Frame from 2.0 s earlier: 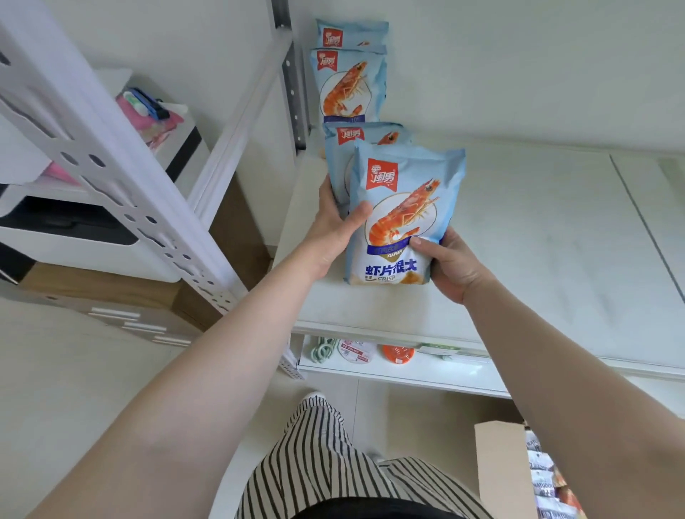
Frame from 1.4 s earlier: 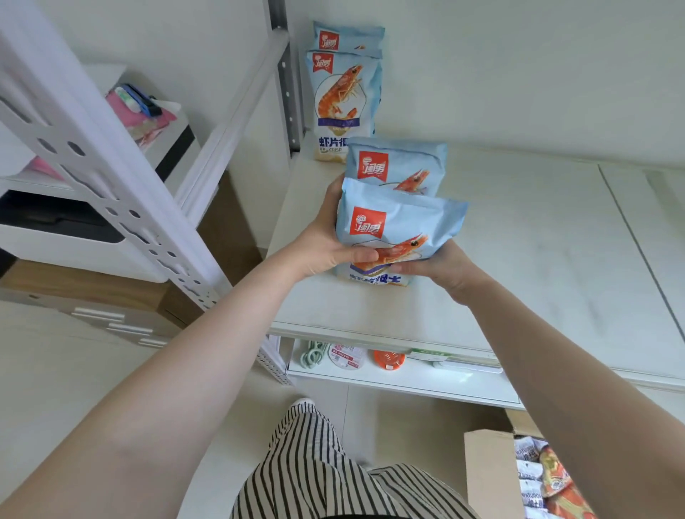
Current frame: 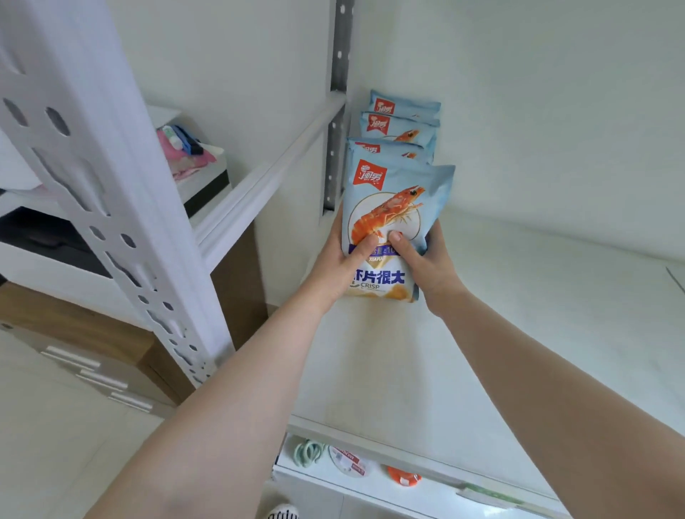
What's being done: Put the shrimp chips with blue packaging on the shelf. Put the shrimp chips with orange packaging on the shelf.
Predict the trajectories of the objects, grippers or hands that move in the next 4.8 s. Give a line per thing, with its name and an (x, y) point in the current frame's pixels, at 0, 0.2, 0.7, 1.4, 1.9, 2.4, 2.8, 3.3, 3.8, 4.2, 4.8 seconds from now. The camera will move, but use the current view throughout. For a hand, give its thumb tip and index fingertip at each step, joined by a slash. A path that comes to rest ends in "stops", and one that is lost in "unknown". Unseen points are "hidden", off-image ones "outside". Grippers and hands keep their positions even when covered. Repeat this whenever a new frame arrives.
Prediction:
blue shrimp chip bag: (390, 225) (392, 215) (390, 212) (391, 218) (391, 214) stops
blue shrimp chip bag: (385, 152) (388, 143) (389, 144) (392, 145) (393, 145) (393, 145) (391, 140) (390, 138) (402, 141) (402, 141) hidden
left hand: (378, 236)/(364, 210) (379, 232)/(365, 207) (373, 183)/(355, 169) (375, 178)/(384, 186) (367, 238)/(356, 219) (372, 241)/(359, 224) (380, 247)/(361, 221) (386, 244)/(357, 213) (368, 274)/(330, 253) outside/(492, 491) unknown
right hand: (387, 238)/(404, 217) (387, 231)/(408, 209) (419, 187)/(432, 171) (416, 186)/(421, 179) (391, 252)/(424, 227) (386, 260)/(419, 235) (382, 200)/(429, 184) (393, 201)/(431, 188) (416, 254)/(453, 235) outside/(553, 491) unknown

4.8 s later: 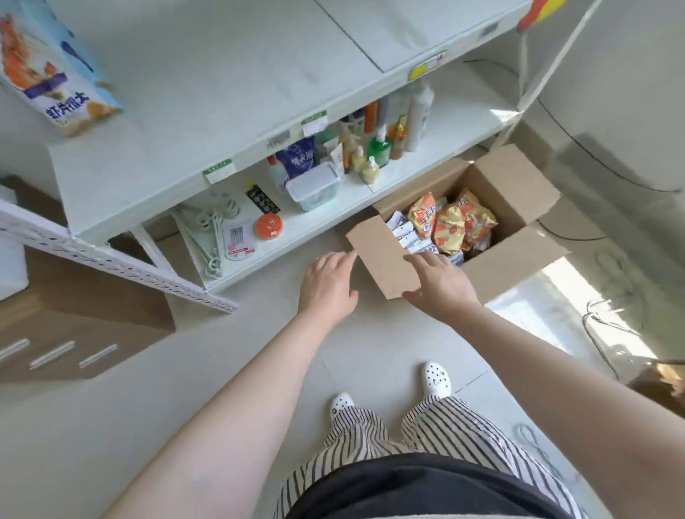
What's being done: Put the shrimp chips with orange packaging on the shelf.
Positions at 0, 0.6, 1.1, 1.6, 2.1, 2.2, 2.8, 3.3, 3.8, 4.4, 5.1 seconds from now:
orange shrimp chip bag: (449, 228) (449, 228) (449, 228) (449, 228) (448, 224) (451, 223) (442, 213) (437, 225) (430, 206) (435, 192) (483, 175)
orange shrimp chip bag: (476, 217) (476, 217) (476, 217) (476, 217) (476, 217) (476, 217) (465, 212) (457, 223) (472, 220) (472, 198) (499, 173)
left hand: (356, 285)/(353, 244) (502, 263)/(494, 229) (483, 198)/(471, 172) (448, 220)/(434, 206) (452, 228)/(440, 224) (454, 226)/(441, 218) (451, 213)/(432, 209) (441, 220)/(430, 224) (433, 202)/(425, 205) (442, 192)/(432, 193) (507, 156)/(456, 167)
right hand: (403, 292)/(406, 254) (561, 258)/(564, 224) (539, 189)/(540, 168) (460, 210)/(465, 199) (450, 210)/(457, 217) (454, 209)/(463, 215) (466, 196)/(467, 201) (464, 217)/(479, 219) (492, 201)/(488, 208) (490, 181)/(484, 182) (558, 151)/(536, 146)

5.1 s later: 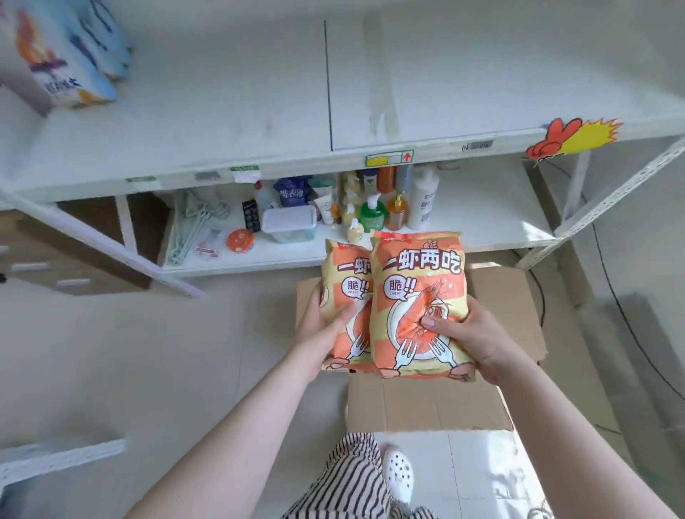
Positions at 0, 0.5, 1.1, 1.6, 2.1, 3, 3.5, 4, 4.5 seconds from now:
orange shrimp chip bag: (349, 306) (212, 296) outside outside (49, 67) (65, 47) outside (66, 2) outside
orange shrimp chip bag: (421, 305) (352, 285) (162, 265) (153, 164) (180, 96) (153, 76) (132, 22) (135, 76) (130, 79)
left hand: (364, 301)/(338, 281) (214, 302)/(205, 293) outside outside/(5, 162) (62, 80)/(61, 78) (104, 24)/(151, 79) (109, 44)/(113, 30) (89, 68)/(88, 32) (95, 58)/(98, 37)
right hand: (423, 326)/(424, 304) (322, 321)/(347, 292) (101, 291)/(129, 271) (105, 170)/(130, 160) (138, 80)/(164, 89) (129, 62)/(141, 71) (119, 43)/(142, 37) (124, 85)/(174, 41) (127, 80)/(156, 49)

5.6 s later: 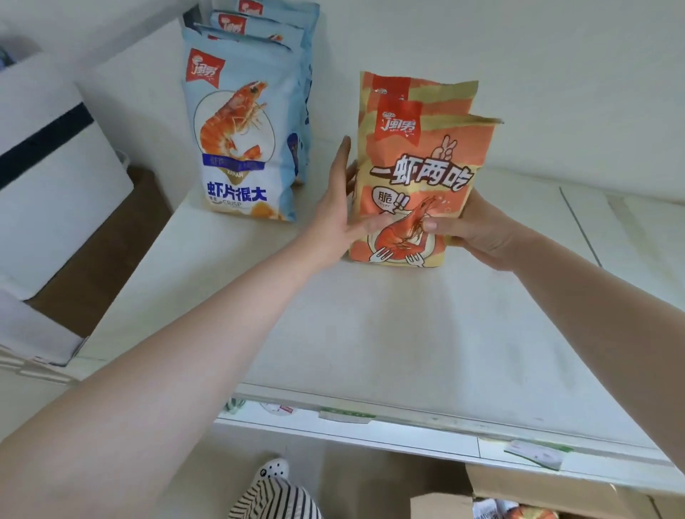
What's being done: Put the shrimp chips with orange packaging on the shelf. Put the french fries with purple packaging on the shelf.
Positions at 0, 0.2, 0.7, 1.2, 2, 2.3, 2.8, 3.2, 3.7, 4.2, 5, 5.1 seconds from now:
orange shrimp chip bag: (415, 94) (408, 92) (373, 45) (353, 36) (357, 34) (357, 34) (364, 29) hidden hidden hidden hidden hidden
orange shrimp chip bag: (415, 184) (410, 176) (367, 121) (352, 115) (353, 112) (354, 113) (357, 115) (357, 115) hidden hidden hidden hidden
left hand: (399, 219)/(349, 147) (391, 238)/(349, 170) (359, 180)/(346, 123) (348, 165)/(339, 108) (364, 159)/(320, 109) (363, 161)/(320, 110) (351, 193)/(350, 147) (369, 388)/(390, 328) outside outside outside outside
right hand: (418, 230)/(414, 183) (409, 240)/(406, 194) (365, 164)/(374, 130) (361, 129)/(372, 108) (364, 99)/(375, 96) (365, 102)/(373, 102) (395, 155)/(412, 144) (435, 387)/(441, 339) outside outside outside outside

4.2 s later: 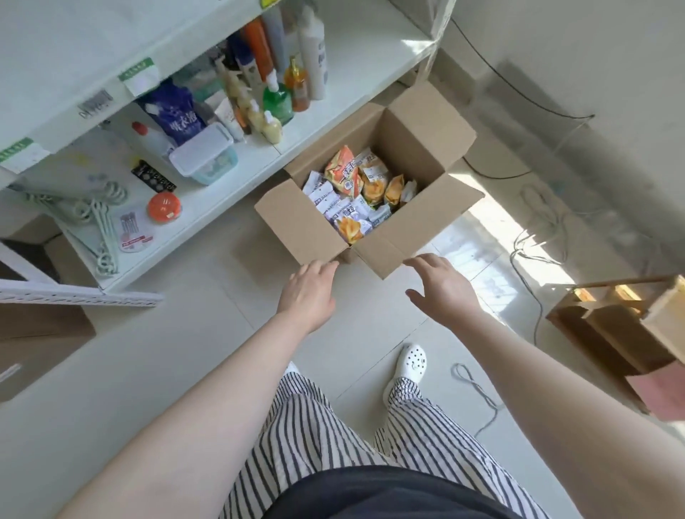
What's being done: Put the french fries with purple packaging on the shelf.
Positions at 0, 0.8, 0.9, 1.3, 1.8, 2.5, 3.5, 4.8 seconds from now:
orange shrimp chip bag: (344, 170) (344, 170) (344, 170) (344, 170) (344, 170) (343, 166) (378, 170) (420, 101)
purple french fries bag: (350, 224) (350, 224) (350, 224) (350, 224) (350, 224) (350, 224) (353, 225) (354, 175)
left hand: (328, 290)/(333, 256) (393, 191)/(383, 166) (391, 175)/(381, 149) (373, 165)/(354, 146) (354, 180)/(336, 168) (339, 166)/(331, 166) (350, 214)/(331, 205) (351, 171)/(340, 177)
right hand: (410, 288)/(407, 258) (485, 157)/(480, 133) (477, 143)/(470, 122) (423, 120)/(412, 106) (374, 160)/(368, 145) (347, 165)/(350, 157) (376, 170)/(378, 167) (421, 102)/(418, 102)

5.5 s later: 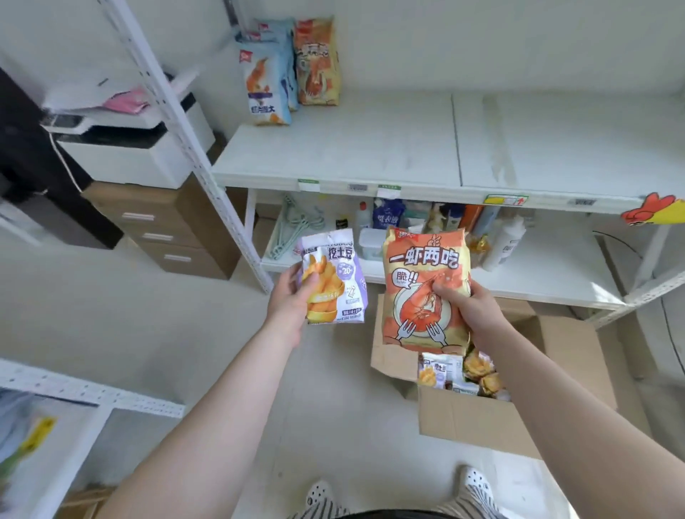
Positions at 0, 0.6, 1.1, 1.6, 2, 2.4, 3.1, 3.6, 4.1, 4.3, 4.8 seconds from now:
orange shrimp chip bag: (427, 290) (331, 215) (324, 140) (328, 112) (317, 80) (313, 69) (307, 67) stops
purple french fries bag: (333, 277) (264, 211) (277, 141) (278, 116) (274, 110) (288, 110) (300, 92) (342, 95) (364, 94) (370, 88) (359, 74)
left hand: (318, 274)/(309, 263) (248, 209)/(246, 206) (265, 137)/(261, 135) (267, 112)/(267, 111) (265, 106)/(263, 104) (278, 104)/(276, 103) (291, 87)/(289, 82) (333, 92)/(329, 78) (350, 99)/(351, 78) (341, 79)/(326, 46) (339, 74)/(320, 44)
right hand: (430, 285)/(438, 281) (337, 213)/(348, 213) (330, 140)/(339, 144) (335, 117)/(345, 121) (320, 87)/(329, 87) (312, 80)/(333, 80) (315, 79)/(316, 93) (343, 100)/(348, 97) (369, 110)/(384, 93) (371, 101)/(379, 92) (363, 86)/(370, 79)

